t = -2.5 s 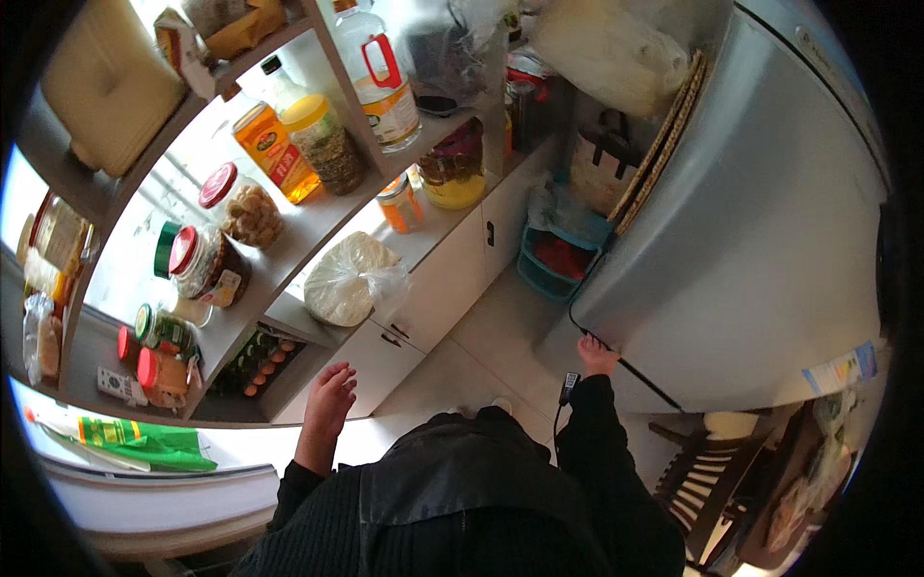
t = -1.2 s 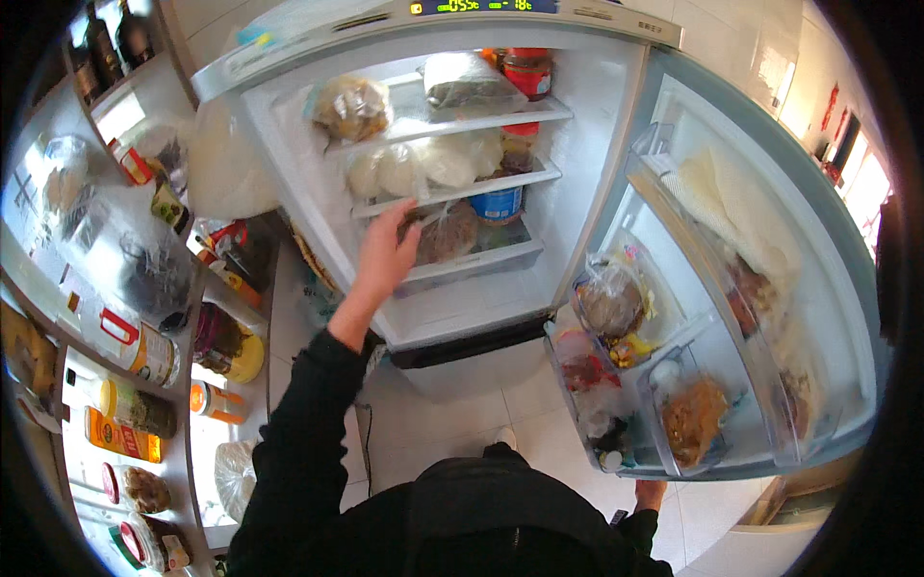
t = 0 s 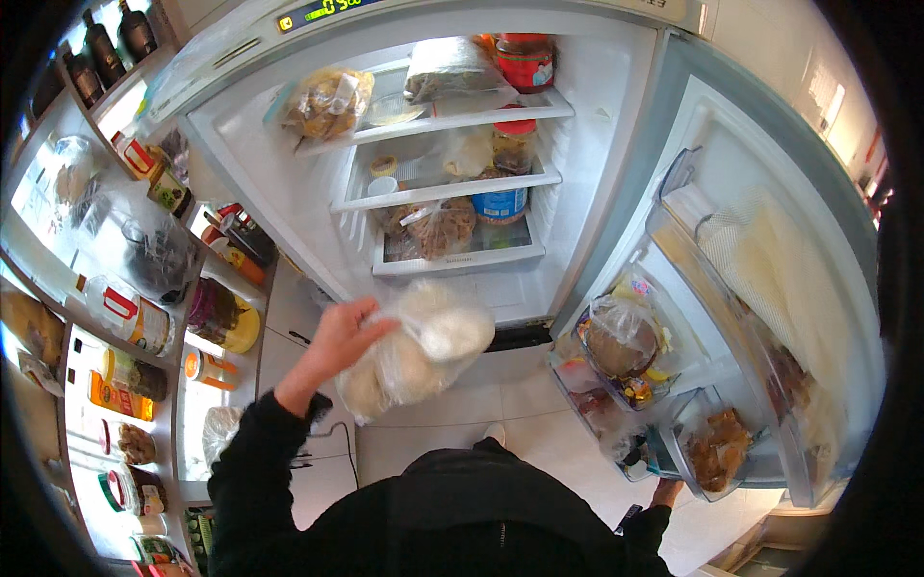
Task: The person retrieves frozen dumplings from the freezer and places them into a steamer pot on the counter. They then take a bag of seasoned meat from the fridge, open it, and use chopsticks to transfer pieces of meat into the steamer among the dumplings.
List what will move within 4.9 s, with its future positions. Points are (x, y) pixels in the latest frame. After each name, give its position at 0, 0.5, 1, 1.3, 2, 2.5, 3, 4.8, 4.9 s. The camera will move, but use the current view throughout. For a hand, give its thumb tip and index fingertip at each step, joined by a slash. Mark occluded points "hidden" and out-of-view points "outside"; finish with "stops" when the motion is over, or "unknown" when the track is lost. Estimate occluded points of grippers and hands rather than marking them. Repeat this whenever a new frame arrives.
refrigerator upper door: (736, 296) (756, 321) (380, 446) (380, 446) (380, 446) (380, 446) hidden hidden hidden
clear plastic bag of white buns: (414, 349) (346, 470) (334, 560) outside outside hidden hidden (101, 459) (100, 459)
left hand: (390, 325)/(372, 324) (336, 474)/(334, 468) (328, 569)/(320, 558) outside outside unknown
right hand: (685, 471)/(683, 463) (645, 498)/(643, 490) (371, 575)/(355, 555) outside outside unknown

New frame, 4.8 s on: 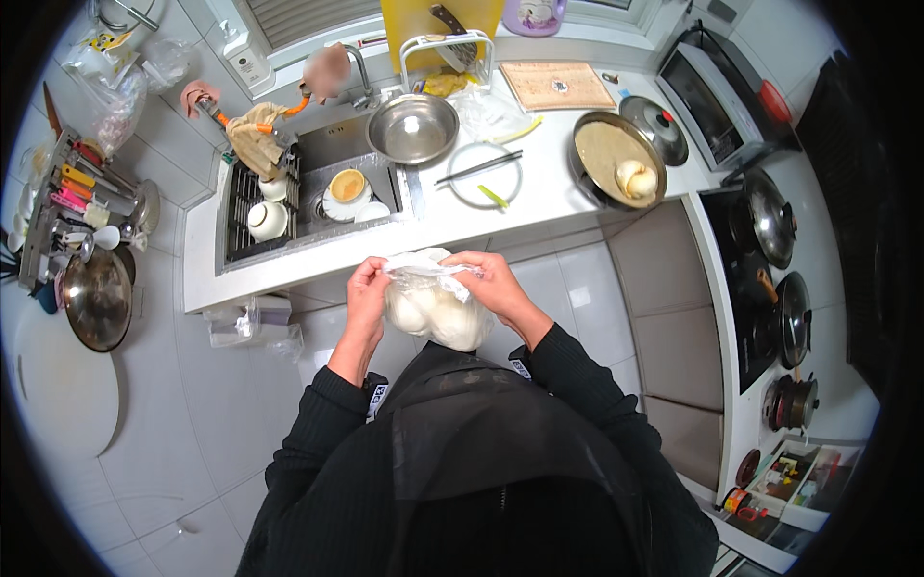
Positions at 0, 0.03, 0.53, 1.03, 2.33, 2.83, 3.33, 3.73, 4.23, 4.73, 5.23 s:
clear plastic bag of white buns: (433, 303) (431, 295) (400, 217) (394, 192) (395, 211) (422, 187) (429, 197) (421, 186) (404, 191) (407, 202) (418, 199)
round white bun: hidden hidden hidden hidden (393, 232) (498, 188) (593, 165) stops
round white bun: hidden hidden hidden hidden hidden hidden hidden hidden hidden (551, 122) (592, 154)
left hand: (395, 282)/(395, 276) (387, 269)/(387, 264) (339, 206)/(346, 209) (322, 199)/(315, 181) (312, 203)/(309, 174) (354, 173)/(349, 147) (352, 177)/(344, 153) (360, 180)/(354, 154) (334, 189)/(332, 165) (318, 174)/(317, 155) (330, 174)/(324, 157)
right hand: (458, 278)/(451, 266) (458, 266)/(448, 255) (458, 199)/(448, 209) (505, 168)/(501, 155) (406, 237)/(396, 215) (524, 156)/(498, 148) (601, 172)/(594, 140) (580, 163)/(571, 135) (396, 253)/(382, 241) (567, 123)/(560, 110) (606, 141)/(613, 149)

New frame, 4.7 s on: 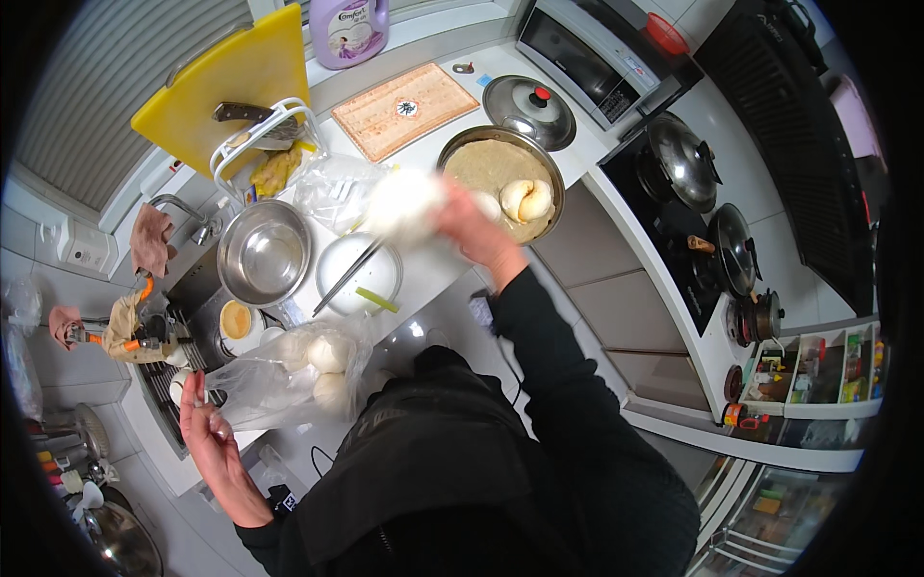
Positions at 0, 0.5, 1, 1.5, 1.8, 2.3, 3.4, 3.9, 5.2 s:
clear plastic bag of white buns: (296, 375) (304, 372) (282, 391) (274, 404) (281, 400) (301, 391) (337, 414) (356, 424) (383, 441)
round white bun: (406, 205) (468, 172) stops
round white bun: hidden hidden hidden (312, 343) (304, 350) (525, 148) (499, 163) stops
left hand: (205, 404)/(191, 373) (215, 409)/(199, 382) (231, 424)/(210, 389) (229, 429)/(211, 396) (232, 425)/(214, 392) (223, 414)/(204, 378) (272, 457)/(249, 414) (281, 475)/(246, 435) (340, 503)/(317, 461)
right hand: (425, 222)/(412, 193) (480, 159)/(490, 160) (323, 397)/(314, 396) (342, 355)/(324, 352) (342, 375)/(310, 366) (534, 137)/(537, 142) (537, 185)/(541, 175) (526, 163)/(522, 157) (441, 403)/(442, 392)

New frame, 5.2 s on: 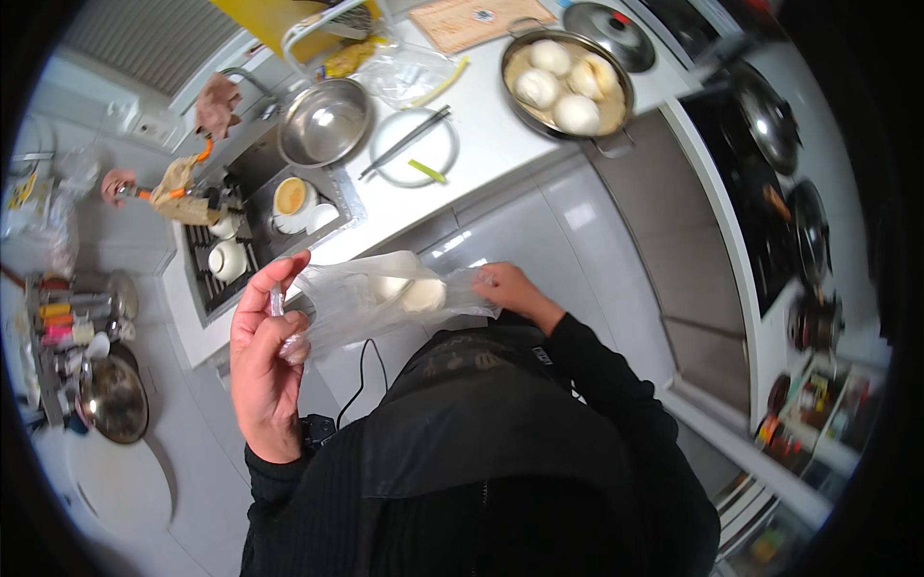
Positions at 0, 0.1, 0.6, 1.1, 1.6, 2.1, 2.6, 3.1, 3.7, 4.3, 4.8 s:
refrigerator upper door: hidden hidden hidden hidden hidden (754, 558) (754, 558) (754, 558) (754, 558) (754, 558) (790, 497)
clear plastic bag of white buns: (387, 296) (397, 305) (492, 457) outside outside outside outside outside outside (679, 575) (684, 560)
left hand: (297, 319)/(290, 261) (305, 325)/(305, 279) (481, 448)/(507, 404) outside outside outside outside outside outside (682, 569)/(681, 565) (680, 567)/(679, 561)
right hand: (471, 290)/(476, 281) (495, 306)/(497, 303) (477, 478)/(502, 428) outside outside outside outside outside outside (707, 569)/(707, 564) (725, 497)/(722, 494)

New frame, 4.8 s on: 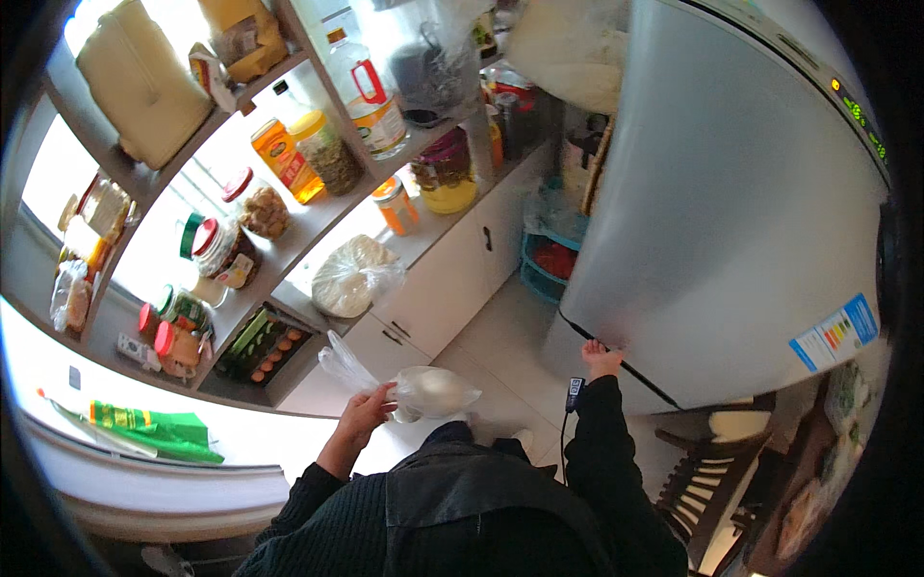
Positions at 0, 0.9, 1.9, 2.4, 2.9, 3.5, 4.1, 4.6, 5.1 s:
refrigerator upper door: (736, 224) (749, 388) hidden hidden hidden hidden hidden (768, 483) (768, 485)
clear plastic bag of white buns: (419, 392) (437, 321) (712, 189) (697, 175) (711, 180) (700, 176) (722, 176) stops
zip bag of yellow fried meat pieces: hidden (710, 93) (710, 93) (710, 93) (710, 93) (710, 93) (714, 95) (716, 107) (712, 133)
left hand: (385, 387)/(398, 387) (422, 326)/(438, 322) (665, 169)/(668, 177) (677, 160)/(670, 158) (691, 177)/(678, 147) (665, 173)/(658, 146) (696, 85)/(681, 75) (706, 76)/(678, 65) (666, 105)/(676, 105)
right hand: (619, 346)/(602, 342) (587, 434)/(571, 430) unknown

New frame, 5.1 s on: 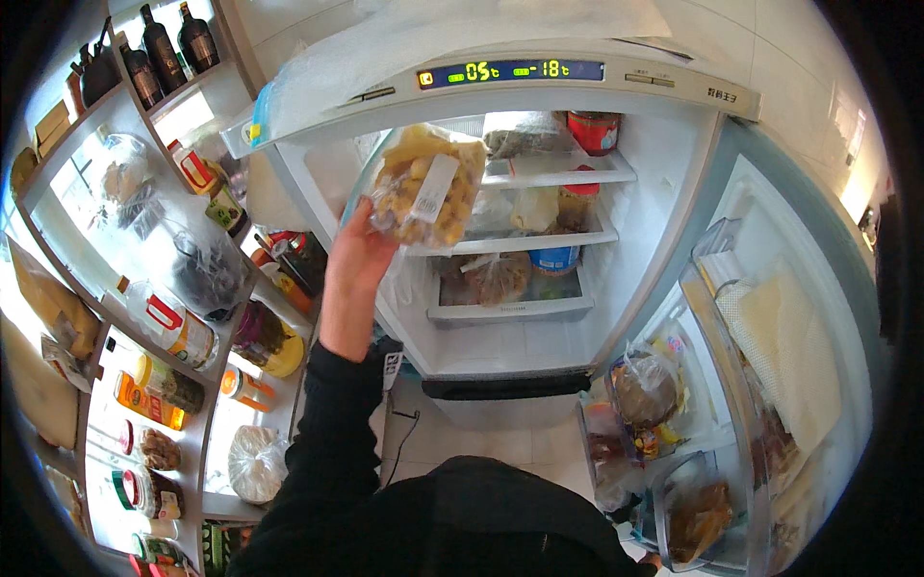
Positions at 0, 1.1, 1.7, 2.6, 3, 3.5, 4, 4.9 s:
refrigerator upper door: (744, 361) (778, 403) (632, 473) stops
zip bag of yellow fried meat pieces: (422, 188) (339, 382) (321, 425) (344, 422) (341, 427) (341, 431) (342, 434) (331, 438)
left hand: (365, 198)/(381, 185) (288, 379)/(297, 367) (273, 412)/(284, 405) (312, 438)/(332, 423) (307, 446)/(328, 426) (310, 446)/(328, 427) (307, 446)/(327, 427) (296, 453)/(319, 434)
right hand: (668, 530)/(666, 529) (573, 558)/(578, 563) (370, 424)/(373, 400) (381, 426)/(380, 402) (373, 435)/(381, 401) (372, 444)/(379, 410) (372, 453)/(380, 420) (365, 448)/(374, 417)

